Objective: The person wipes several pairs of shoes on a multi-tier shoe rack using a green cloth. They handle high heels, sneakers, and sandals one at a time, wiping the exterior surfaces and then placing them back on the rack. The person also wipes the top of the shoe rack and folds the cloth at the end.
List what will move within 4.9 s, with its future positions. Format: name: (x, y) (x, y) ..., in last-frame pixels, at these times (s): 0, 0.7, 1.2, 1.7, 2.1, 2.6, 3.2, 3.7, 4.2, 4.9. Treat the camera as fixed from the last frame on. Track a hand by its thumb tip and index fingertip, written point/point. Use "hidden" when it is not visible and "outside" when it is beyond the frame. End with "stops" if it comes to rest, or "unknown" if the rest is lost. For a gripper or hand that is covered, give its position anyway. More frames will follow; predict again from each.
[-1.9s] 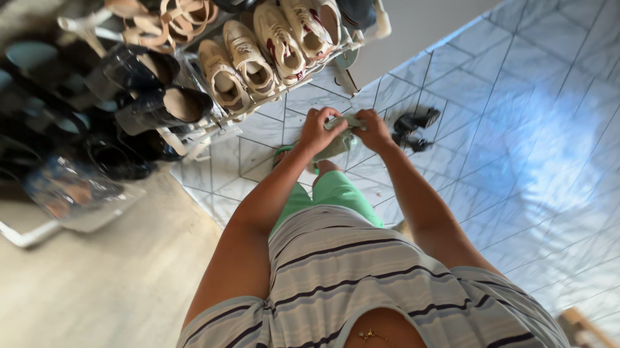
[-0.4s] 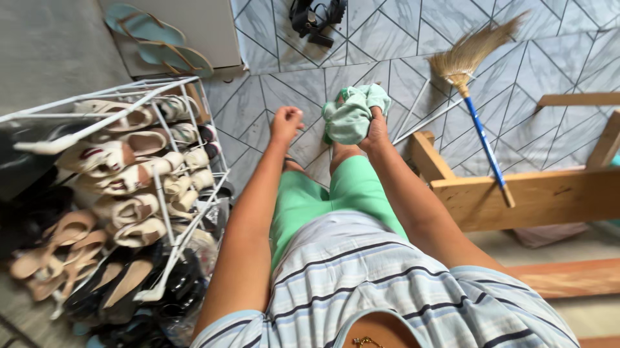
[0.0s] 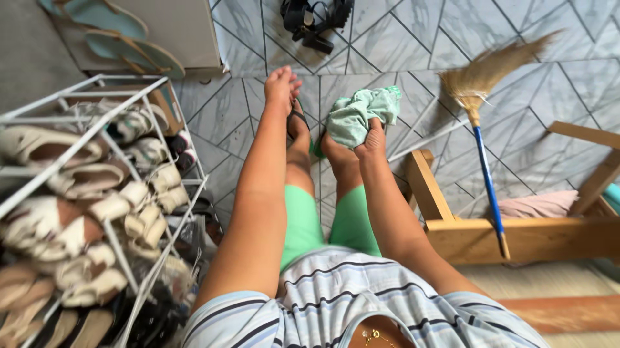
green cloth: (360, 114) (341, 66) (353, 71) (274, 109) (253, 128) (262, 169) (210, 117) (156, 97) (186, 168) (184, 98)
black strappy block-heel sandal: (298, 17) (288, 39) (277, 52) (287, 142) (246, 189) (248, 199) (228, 207) (216, 160) (257, 168) (240, 188)
left hand: (287, 67)/(288, 68) (287, 36)/(277, 52) (281, 64)/(263, 74) (300, 175)/(284, 188) (287, 233)/(270, 249) (282, 238)/(269, 253) (276, 251)/(232, 277) (239, 271)/(239, 232) (257, 207)/(251, 207) (247, 237)/(252, 234)
right hand: (367, 113)/(365, 105) (345, 70)/(352, 61) (364, 81)/(364, 68) (296, 120)/(293, 101) (282, 140)/(265, 131) (261, 170)/(263, 172) (207, 122)/(188, 106) (165, 126)/(144, 89) (200, 174)/(177, 161) (213, 123)/(198, 112)

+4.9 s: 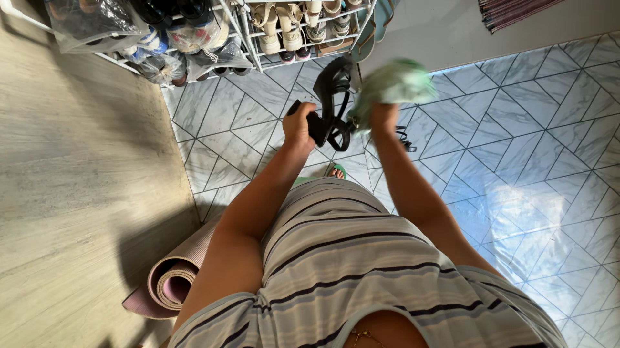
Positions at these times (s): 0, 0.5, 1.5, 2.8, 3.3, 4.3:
green cloth: (395, 85) (352, 90) (356, 124) (356, 82) (325, 102) (306, 118)
black strappy block-heel sandal: (330, 102) (333, 103) (308, 73) (327, 62) (307, 99) (297, 101)
left hand: (313, 104)/(310, 107) (316, 106)/(316, 111) (288, 89)/(288, 94) (325, 87)/(311, 80) (300, 108)/(288, 105) (290, 113)/(282, 121)
right hand: (375, 95)/(377, 87) (344, 126)/(347, 102) (355, 124)/(353, 112) (348, 97)/(356, 79) (333, 124)/(323, 115) (292, 123)/(300, 119)

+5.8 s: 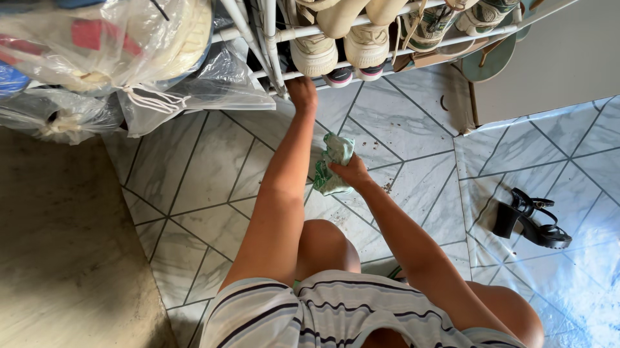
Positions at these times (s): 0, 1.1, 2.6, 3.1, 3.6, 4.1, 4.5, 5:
green cloth: (333, 162) (415, 224) outside (558, 309) (511, 267) (474, 327) (459, 323) (448, 301)
black strappy block-heel sandal: (530, 220) (530, 220) (444, 257) (422, 240) (412, 196) (433, 195) (434, 215) (444, 224)
left hand: (303, 69)/(299, 66) (388, 169)/(378, 152) (413, 233)/(412, 240) (421, 220)/(408, 211) (407, 183)/(398, 193) (440, 193)/(431, 193) (436, 205)/(436, 217) (444, 219)/(425, 208)
right hand: (330, 165)/(335, 156) (374, 198)/(371, 198) (426, 287)/(421, 261) (448, 215)/(468, 200) (440, 209)/(444, 189) (464, 229)/(446, 215) (451, 227)/(431, 214) (440, 228)/(426, 216)

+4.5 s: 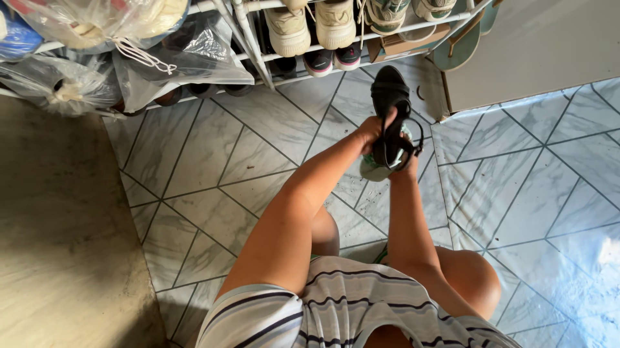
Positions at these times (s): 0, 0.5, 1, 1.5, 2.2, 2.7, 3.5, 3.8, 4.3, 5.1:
green cloth: (382, 162) (385, 171) (435, 157) (447, 140) (359, 155) (362, 137) stops
black strappy block-heel sandal: (391, 116) (402, 124) (414, 123) (405, 160) (319, 131) (303, 116) (312, 91) (316, 76) (301, 62) (289, 68)
left hand: (395, 108)/(399, 127) (404, 124)/(389, 121) (406, 144)/(398, 144) (398, 165)/(398, 160) (315, 144)/(316, 148) (298, 127)/(313, 126) (278, 108)/(290, 68) (282, 99)/(293, 66) (286, 106)/(292, 70) (291, 108)/(288, 71)
right hand: (413, 134)/(395, 124) (411, 146)/(397, 138) (463, 159)/(455, 142) (451, 129)/(455, 129) (367, 151)/(368, 136) (326, 143)/(319, 138) (329, 103)/(340, 88) (329, 75)/(333, 66) (316, 41)/(334, 29) (292, 51)/(304, 37)

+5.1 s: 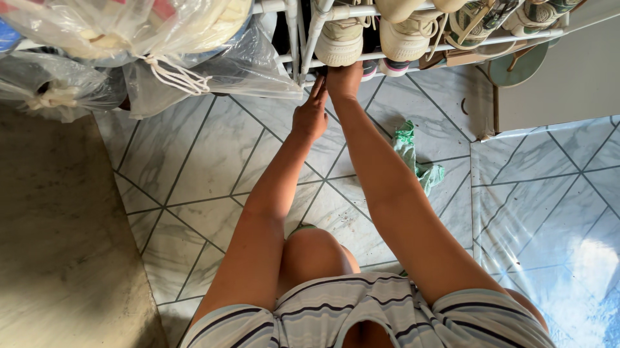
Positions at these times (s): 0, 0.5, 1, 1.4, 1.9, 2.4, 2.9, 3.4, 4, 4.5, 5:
green cloth: (413, 157) (413, 157) (399, 170) (405, 199) (530, 300) outside outside (552, 212) outside hidden hidden
black strappy block-heel sandal: (323, 72) (330, 85) (317, 79) (317, 79) hidden hidden hidden hidden hidden hidden hidden
left hand: (321, 115)/(324, 78) (326, 116)/(320, 81) (353, 149)/(362, 130) (385, 200)/(388, 178) (426, 251)/(432, 221) (506, 322)/(523, 242) (577, 284)/(587, 245) (433, 151)/(441, 122) (391, 91)/(398, 51) outside outside
right hand: (330, 57)/(345, 44) (333, 89)/(343, 71) (389, 173)/(393, 169) (407, 181)/(407, 179) (490, 248)/(508, 260) (536, 300)/(548, 297) (530, 293)/(551, 288) (548, 211)/(537, 207) (486, 81)/(470, 59) outside unknown

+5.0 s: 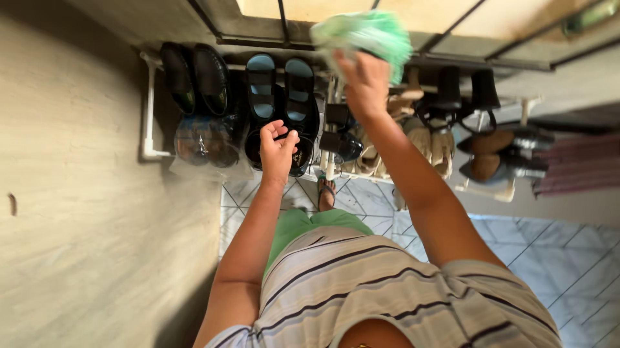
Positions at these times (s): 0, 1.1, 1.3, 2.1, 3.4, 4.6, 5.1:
green cloth: (364, 39) (320, 3) outside (336, 60) (450, 17) outside (542, 62)
left hand: (293, 133)/(281, 123) (282, 111)/(276, 102) (285, 111)/(280, 101) (315, 85)/(310, 77) (404, 109)/(403, 101) (408, 104)/(406, 98) (399, 108)/(398, 103)
right hand: (356, 71)/(336, 52) outside outside (338, 85)/(333, 70) (448, 52)/(447, 34) outside (534, 92)/(533, 68)

